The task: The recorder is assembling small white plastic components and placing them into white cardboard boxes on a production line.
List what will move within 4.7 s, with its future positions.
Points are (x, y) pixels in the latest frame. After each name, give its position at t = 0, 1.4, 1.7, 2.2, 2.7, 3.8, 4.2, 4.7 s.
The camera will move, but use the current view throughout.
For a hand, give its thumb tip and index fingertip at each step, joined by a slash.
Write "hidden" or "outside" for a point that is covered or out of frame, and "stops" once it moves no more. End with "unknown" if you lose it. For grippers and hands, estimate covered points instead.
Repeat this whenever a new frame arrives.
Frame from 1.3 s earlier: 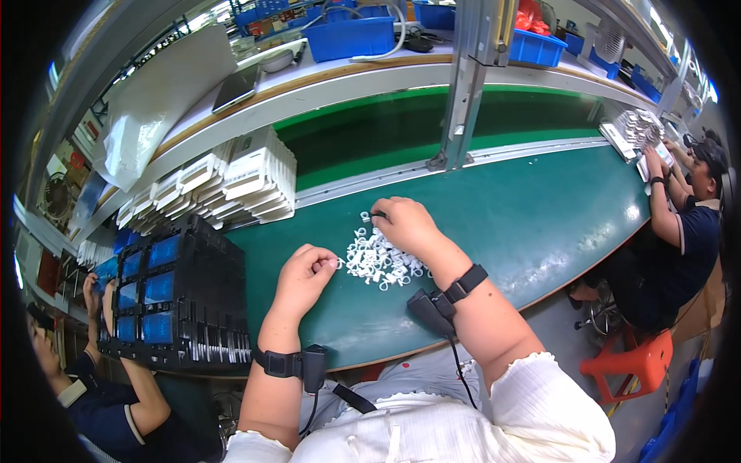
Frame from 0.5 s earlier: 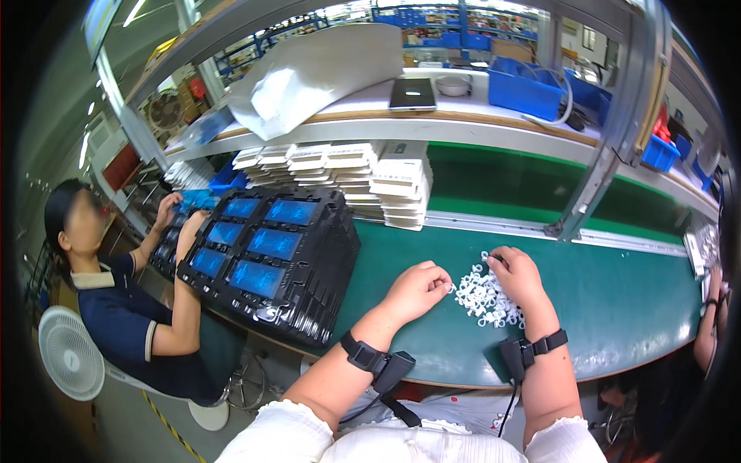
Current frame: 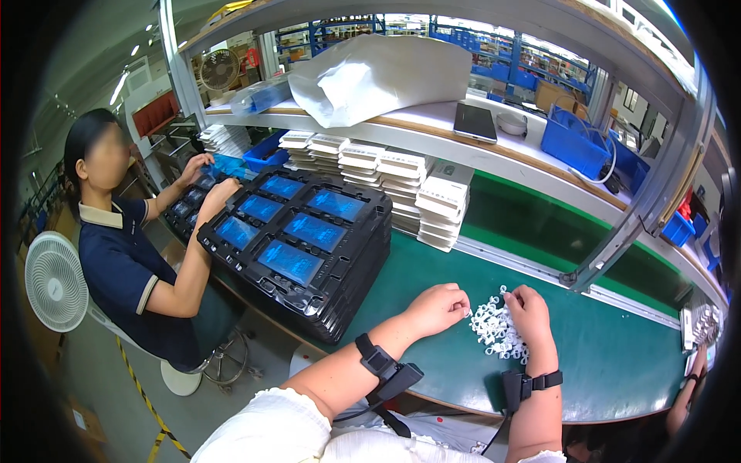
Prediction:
left hand: (465, 312)/(464, 310) (473, 305)/(471, 304) (477, 297)/(474, 298) (447, 299)/(453, 298) (398, 318)/(407, 314) (396, 348)/(400, 343) (396, 348)/(400, 343) (388, 354)/(399, 347)
right hand: (508, 297)/(515, 302) (526, 288)/(530, 299) (574, 283)/(569, 294) (566, 370)/(568, 363) (570, 375)/(561, 378) (569, 383)/(562, 383) (567, 383)/(562, 385) (562, 385)/(558, 386)

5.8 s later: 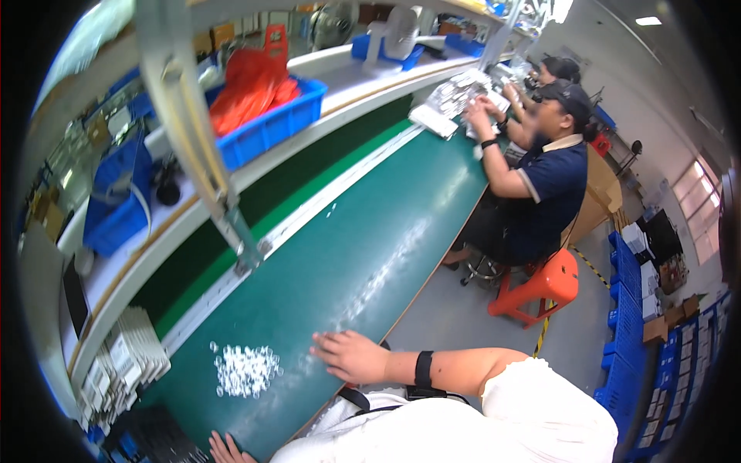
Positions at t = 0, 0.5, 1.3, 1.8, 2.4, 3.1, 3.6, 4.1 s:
left hand: (242, 452)/(225, 434) (251, 452)/(233, 433) outside outside/(298, 461) outside outside (152, 385)/(158, 375) (130, 380)/(147, 367)
right hand: (332, 364)/(319, 344) (350, 359)/(328, 344) (267, 355)/(256, 345) (224, 420)/(217, 417) (281, 454)/(285, 449) (163, 333)/(175, 322) (127, 323)/(153, 312) (131, 317)/(151, 309)

